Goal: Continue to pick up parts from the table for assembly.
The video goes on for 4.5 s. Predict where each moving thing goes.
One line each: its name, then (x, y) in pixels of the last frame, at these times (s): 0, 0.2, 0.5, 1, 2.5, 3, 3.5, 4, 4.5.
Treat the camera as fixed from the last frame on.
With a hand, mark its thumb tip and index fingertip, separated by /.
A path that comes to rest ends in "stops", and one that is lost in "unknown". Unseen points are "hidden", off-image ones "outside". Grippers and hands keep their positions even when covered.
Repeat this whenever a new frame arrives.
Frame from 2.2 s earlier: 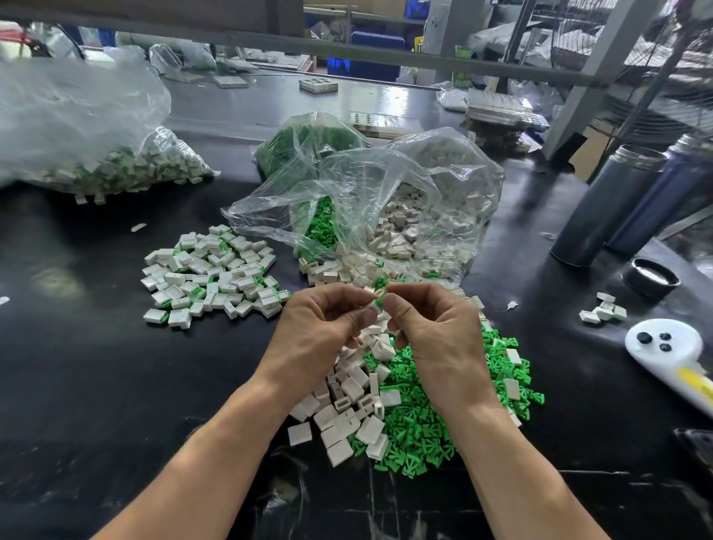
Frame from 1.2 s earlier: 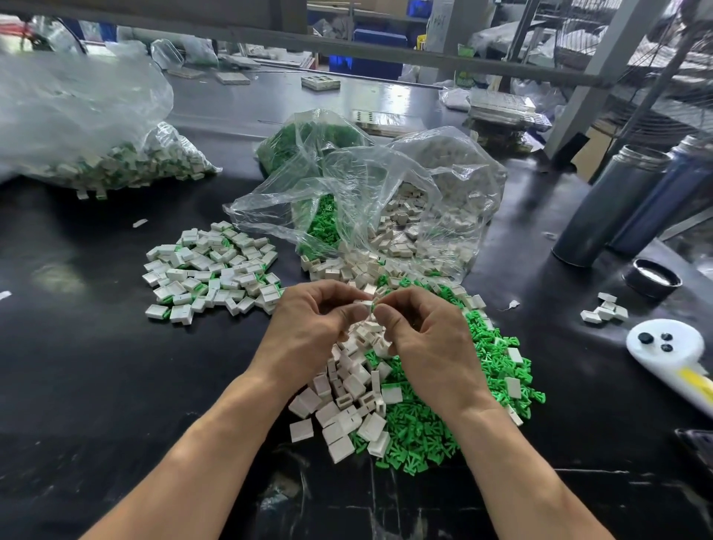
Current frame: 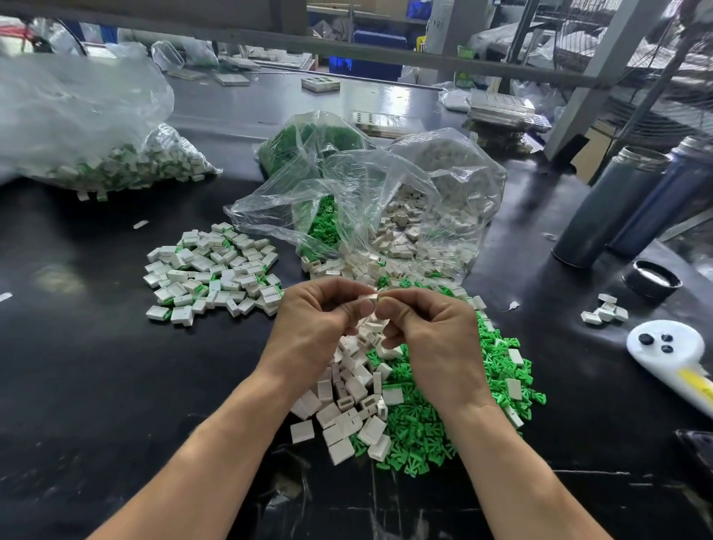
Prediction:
white plastic housing: (372, 297) (373, 295) (390, 306) (403, 310) (399, 309) (390, 303) (380, 297) (376, 305) hidden
green plastic clip: (379, 298) (380, 297) (400, 305) hidden hidden hidden (384, 294) hidden hidden
left hand: (371, 306)/(373, 296) (370, 305)/(374, 294) (390, 311)/(390, 303) (408, 318)/(406, 311) (408, 313)/(406, 309) (381, 298)/(376, 291) (383, 304)/(382, 299) (371, 312)/(379, 302) (368, 318)/(379, 306)
right hand: (382, 304)/(376, 302) (389, 295)/(383, 296) (418, 267)/(383, 300) (412, 276)/(369, 287) (414, 278)/(372, 311) (399, 280)/(389, 290) (388, 296)/(388, 298) (377, 311)/(381, 302) (376, 320)/(380, 316)

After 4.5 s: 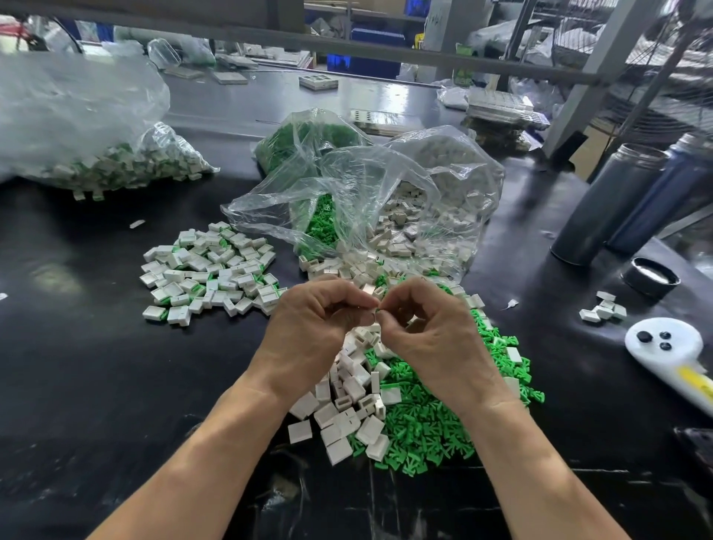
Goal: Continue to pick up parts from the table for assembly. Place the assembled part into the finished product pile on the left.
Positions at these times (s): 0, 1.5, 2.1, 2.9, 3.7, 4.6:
left hand: (367, 317)/(377, 305) (368, 316)/(364, 301) (278, 287)/(269, 279) (328, 304)/(335, 291) (340, 312)/(353, 284) (342, 308)/(341, 288)
right hand: (374, 318)/(379, 315) (399, 289)/(402, 315) (424, 279)/(426, 326) (451, 306)/(450, 301) (423, 307)/(420, 296) (410, 293)/(406, 277)

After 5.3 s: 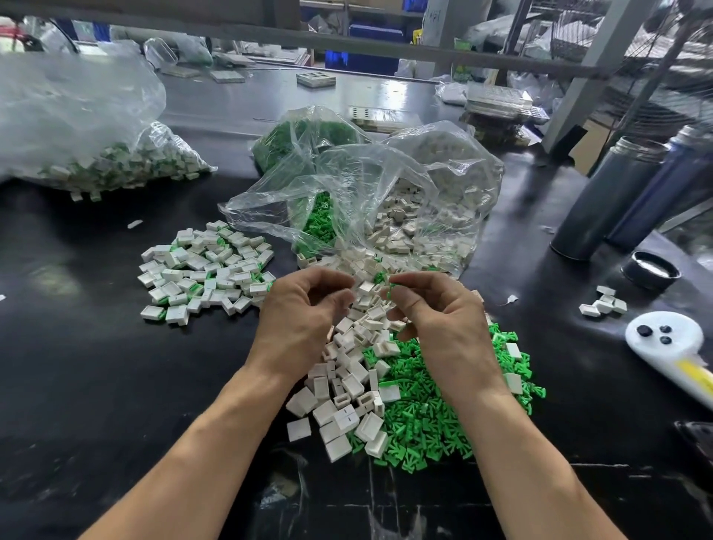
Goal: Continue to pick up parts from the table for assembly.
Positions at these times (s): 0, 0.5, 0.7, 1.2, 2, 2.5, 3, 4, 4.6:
white plastic housing: hidden (372, 291) (373, 293) (367, 295) (369, 306) (368, 300) (368, 313) (369, 308) (361, 291)
green plastic clip: (390, 287) (381, 289) (379, 294) (377, 295) (375, 304) (374, 301) (372, 313) hidden (377, 291)
left hand: (352, 296)/(353, 284) (371, 304)/(374, 284) (372, 306)/(376, 283) (371, 308)/(372, 287) (363, 311)/(371, 301) (361, 310)/(370, 299) (359, 320)/(372, 309) (357, 315)/(372, 309) (369, 298)/(372, 281)
right hand: (393, 290)/(390, 283) (388, 288)/(386, 286) (387, 291)/(384, 290) (380, 296)/(379, 296) (376, 311)/(377, 307) (380, 309)/(377, 305) (376, 319)/(375, 318) (379, 314)/(375, 316) (376, 300)/(377, 283)

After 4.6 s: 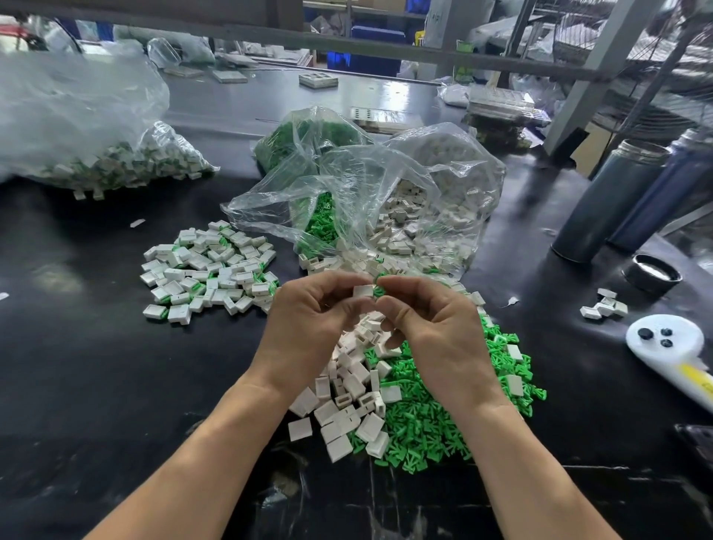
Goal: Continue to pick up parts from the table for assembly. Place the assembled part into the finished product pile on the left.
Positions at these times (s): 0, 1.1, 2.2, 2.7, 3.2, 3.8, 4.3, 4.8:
white plastic housing: (363, 292) (373, 304) (383, 303) (387, 301) (395, 297) (390, 293) (373, 291) hidden
green plastic clip: (379, 292) (386, 307) hidden (396, 299) hidden hidden hidden hidden
left hand: (371, 299)/(374, 282) (371, 319)/(380, 299) (385, 316)/(392, 291) (393, 308)/(392, 300) (399, 303)/(397, 300) (396, 300)/(392, 295) (383, 300)/(373, 286) (337, 291)/(329, 280)
right hand: (378, 301)/(379, 283) (389, 292)/(393, 321) (393, 296)/(394, 316) (403, 265)/(362, 319) (407, 272)/(359, 298) (406, 267)/(358, 301) (385, 283)/(381, 291) (393, 283)/(389, 300)

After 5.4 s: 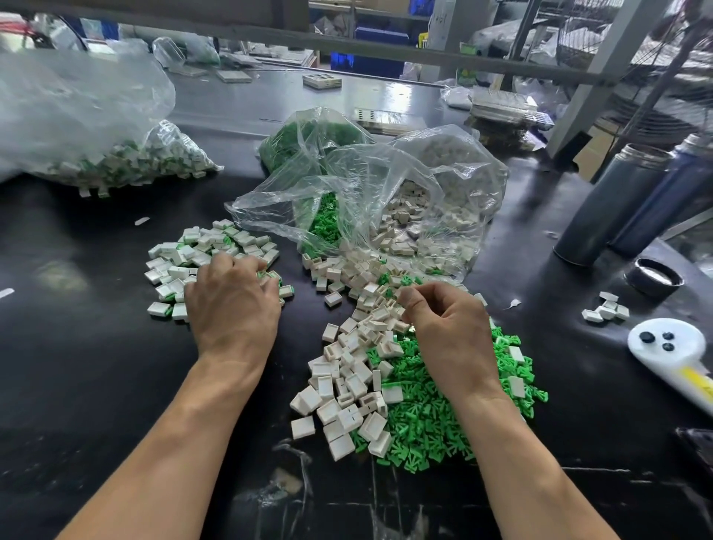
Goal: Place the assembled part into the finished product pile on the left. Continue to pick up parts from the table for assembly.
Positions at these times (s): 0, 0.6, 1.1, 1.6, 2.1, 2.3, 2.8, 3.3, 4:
white plastic housing: (333, 299) (333, 298) (343, 287) (365, 280) (370, 292) (372, 287) (376, 295) stops
green plastic clip: hidden hidden hidden (413, 295) (394, 286) (391, 284) (386, 291) (382, 294) (380, 299)
left hand: (268, 275)/(257, 265) (341, 297)/(326, 288) (342, 292)/(338, 285) (362, 288)/(360, 272) (373, 298)/(376, 287) (377, 294)/(378, 287) (378, 303)/(381, 294) (378, 303)/(378, 293) (373, 308)/(376, 297)
right hand: (405, 284)/(403, 302) (417, 304)/(426, 314) (407, 323)/(417, 326) (418, 285)/(417, 292) (403, 285)/(395, 280) (398, 288)/(393, 276) (392, 294)/(391, 283) (387, 299)/(386, 291) (384, 304)/(383, 300)

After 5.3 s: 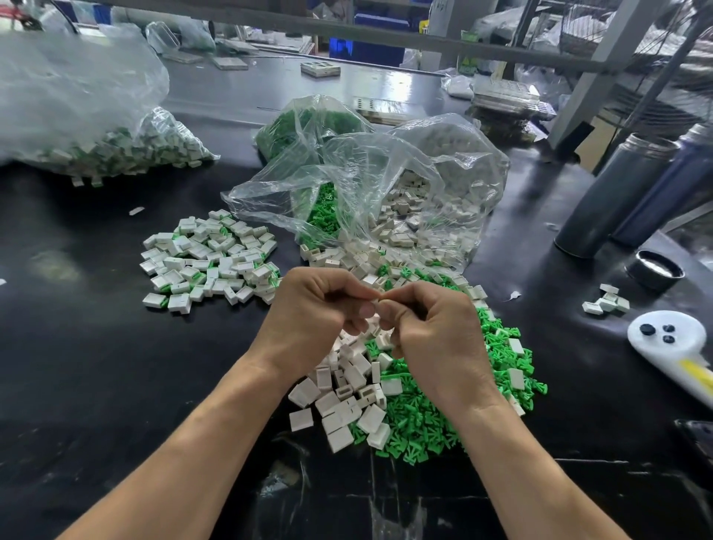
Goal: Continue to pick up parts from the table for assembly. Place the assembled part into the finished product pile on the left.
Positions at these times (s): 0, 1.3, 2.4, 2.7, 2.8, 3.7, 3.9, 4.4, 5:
white plastic housing: hidden (399, 288) (376, 281) (377, 291) (376, 293) hidden hidden hidden hidden
white plastic housing: (328, 323) (328, 323) (328, 323) (328, 323) (328, 323) (328, 323) (330, 323) (335, 325) (357, 289)
left hand: (362, 309)/(377, 298) (403, 294)/(406, 292) (381, 288)/(378, 280) (389, 299)/(382, 287) (391, 299)/(383, 287) (300, 286)/(297, 284) (333, 318)/(322, 320) (342, 329)/(336, 324) (354, 302)/(358, 285)
right hand: (382, 304)/(376, 305) (416, 262)/(365, 267) (384, 277)/(381, 283) (390, 281)/(385, 290) (391, 280)/(387, 293) (447, 288)/(450, 299) (451, 308)/(459, 308) (431, 303)/(435, 308) (396, 292)/(392, 275)

